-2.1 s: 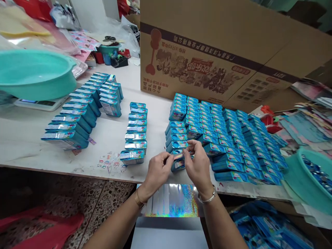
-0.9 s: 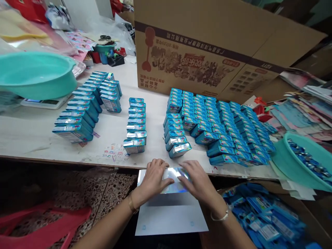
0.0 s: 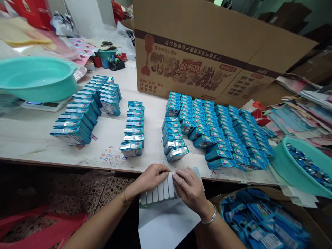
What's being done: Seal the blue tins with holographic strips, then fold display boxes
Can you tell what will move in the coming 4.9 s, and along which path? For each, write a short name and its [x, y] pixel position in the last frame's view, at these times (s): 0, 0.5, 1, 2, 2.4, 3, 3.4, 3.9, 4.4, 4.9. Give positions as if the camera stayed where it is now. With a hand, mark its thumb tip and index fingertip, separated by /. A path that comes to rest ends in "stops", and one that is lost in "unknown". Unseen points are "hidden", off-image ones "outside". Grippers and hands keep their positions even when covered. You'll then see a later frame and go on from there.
holographic sticker sheet: [169, 188] [168, 186] [167, 180] [169, 187] stops
holographic sealing strip: [175, 184] [175, 180] [188, 199] [169, 134] [170, 136] [174, 136] [174, 136] [174, 138] [171, 131] [170, 127]
left hand: [168, 173]/[173, 176] [167, 171]/[171, 175] [161, 170]/[164, 173] [163, 135]/[162, 145] [166, 137]/[164, 146] [166, 137]/[163, 144] [180, 154]/[175, 139] [182, 156]/[168, 134] [167, 133]/[167, 138] [165, 126]/[165, 134]
right hand: [178, 181]/[172, 176] [182, 185]/[173, 181] [198, 195]/[188, 197] [174, 131]/[175, 136] [175, 135]/[175, 135] [180, 135]/[182, 132] [177, 130]/[179, 129] [180, 133]/[179, 126] [175, 123]/[177, 118] [173, 121]/[173, 115]

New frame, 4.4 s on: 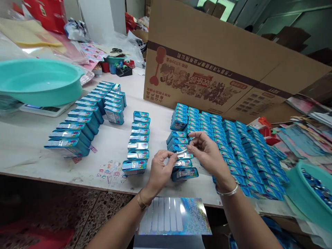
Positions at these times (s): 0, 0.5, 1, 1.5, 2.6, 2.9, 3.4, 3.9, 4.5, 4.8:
holographic sticker sheet: [173, 216] [173, 216] [173, 216] [173, 216] [175, 221] [178, 224] [182, 223] [181, 222] [179, 220] [181, 223]
holographic sealing strip: [181, 152] [178, 146] [176, 148] [177, 148] [181, 152] stops
left hand: [176, 154]/[176, 159] [173, 145]/[173, 153] [171, 146]/[171, 155] [169, 148]/[167, 157] [172, 212]/[173, 208] [178, 207]/[179, 211] [185, 205]/[183, 215] [183, 202]/[182, 211] [182, 199]/[181, 210] [186, 205]/[184, 215]
right hand: [187, 145]/[188, 137] [182, 138]/[182, 131] [181, 143]/[177, 137] [187, 145]/[179, 136] [193, 216]/[190, 202] [191, 214]/[185, 202] [197, 217]/[191, 208] [200, 220]/[190, 211] [204, 231]/[192, 218] [210, 225]/[194, 213]

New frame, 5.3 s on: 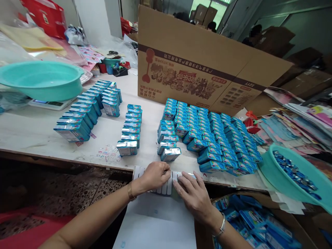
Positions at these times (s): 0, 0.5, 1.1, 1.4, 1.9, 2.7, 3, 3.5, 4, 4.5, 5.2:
holographic sticker sheet: [163, 185] [158, 181] [157, 158] stops
holographic sealing strip: [175, 183] [183, 201] [168, 152] [165, 150] [162, 142] [164, 126] [164, 128] [174, 133] [172, 132] [173, 124] [164, 122]
left hand: [168, 172]/[166, 179] [162, 169]/[164, 170] [166, 150]/[165, 156] [165, 147]/[165, 152] [159, 146]/[160, 148] [157, 127]/[156, 121] [158, 128]/[156, 123] [157, 128]/[156, 123] [170, 142]/[173, 128] [170, 125]/[170, 131] [158, 121]/[158, 124]
right hand: [184, 189]/[174, 184] [196, 197]/[186, 197] [168, 146]/[169, 150] [163, 141]/[165, 146] [163, 139]/[166, 144] [168, 124]/[168, 126] [169, 127]/[169, 128] [170, 120]/[174, 123] [171, 118]/[176, 123] [174, 112]/[177, 114] [170, 121]/[168, 116]

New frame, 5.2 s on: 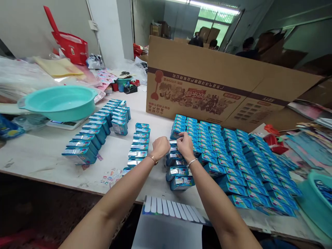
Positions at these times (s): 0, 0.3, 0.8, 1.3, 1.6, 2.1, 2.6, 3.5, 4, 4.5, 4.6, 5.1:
holographic sticker sheet: [174, 211] [174, 211] [174, 211] [175, 234] [176, 246] [182, 243] [178, 239] [178, 231] [174, 226] [174, 223] [173, 222] [168, 218]
left hand: [167, 141]/[167, 144] [168, 141]/[167, 144] [168, 150]/[168, 146] [175, 232]/[177, 212] [189, 232]/[189, 225] [192, 224]/[191, 233] [195, 225]/[192, 237] [195, 217]/[191, 232] [194, 219]/[191, 231] [196, 220]/[193, 230] [195, 219]/[192, 230] [190, 212]/[188, 222]
right hand: [180, 141]/[178, 136] [179, 142]/[178, 135] [192, 141]/[188, 134] [192, 230]/[193, 216] [201, 240]/[197, 228] [208, 244]/[199, 230] [211, 243]/[199, 228] outside/[200, 248] outside/[200, 237] outside/[200, 238] outside/[200, 240] outside

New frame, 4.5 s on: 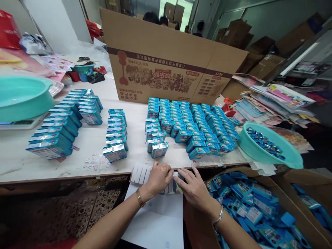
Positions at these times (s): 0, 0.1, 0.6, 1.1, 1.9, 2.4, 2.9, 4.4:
holographic sticker sheet: [157, 179] [156, 179] [154, 179] [151, 183] [145, 172] stops
holographic sealing strip: [175, 180] [175, 179] [175, 182] [185, 181] [103, 123] [86, 127] [96, 124] [113, 110]
left hand: [171, 170]/[170, 177] [171, 170]/[170, 177] [167, 167]/[166, 174] [165, 167]/[167, 160] [102, 129]/[104, 131] [87, 126]/[87, 128] [93, 125]/[92, 127] [103, 110]/[105, 105]
right hand: [182, 183]/[174, 179] [183, 184]/[174, 179] [185, 191]/[176, 188] [187, 166]/[185, 169] [94, 119]/[108, 124] [110, 98]/[113, 99] [99, 113]/[113, 126] [117, 107]/[120, 111]

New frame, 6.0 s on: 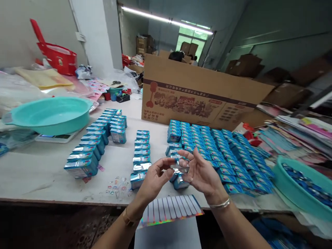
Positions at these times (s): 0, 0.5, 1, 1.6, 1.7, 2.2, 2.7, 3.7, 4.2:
holographic sealing strip: [186, 178] [186, 178] [186, 178] [186, 178] [186, 178] [186, 178] [186, 178] [180, 175] [162, 158]
holographic sealing strip: hidden [189, 163] [189, 163] [189, 163] [189, 163] [189, 163] [189, 163] [181, 160] [165, 146]
holographic sealing strip: hidden [185, 148] [185, 148] [185, 148] [185, 148] [185, 148] [185, 148] [178, 144] [172, 135]
holographic sealing strip: [178, 168] [191, 196] [191, 216] [200, 234] [199, 234] [198, 232] [190, 226] [184, 212] hidden
short row of blue tins: [177, 162] [177, 162] [177, 162] [177, 162] [177, 162] [177, 162] [177, 162] [178, 163] [164, 151]
left hand: [174, 168]/[174, 163] [185, 192]/[182, 202] [179, 210]/[177, 218] [187, 216]/[181, 230] [187, 217]/[182, 231] [187, 216]/[179, 228] [180, 212]/[175, 224] [170, 197]/[167, 206] unknown
right hand: [193, 146]/[179, 153] [217, 182]/[206, 180] [207, 201]/[188, 195] [202, 228]/[202, 219] [201, 228]/[204, 221] [202, 232]/[203, 231] [201, 229]/[204, 238] [176, 188]/[184, 158] [159, 172]/[170, 144]

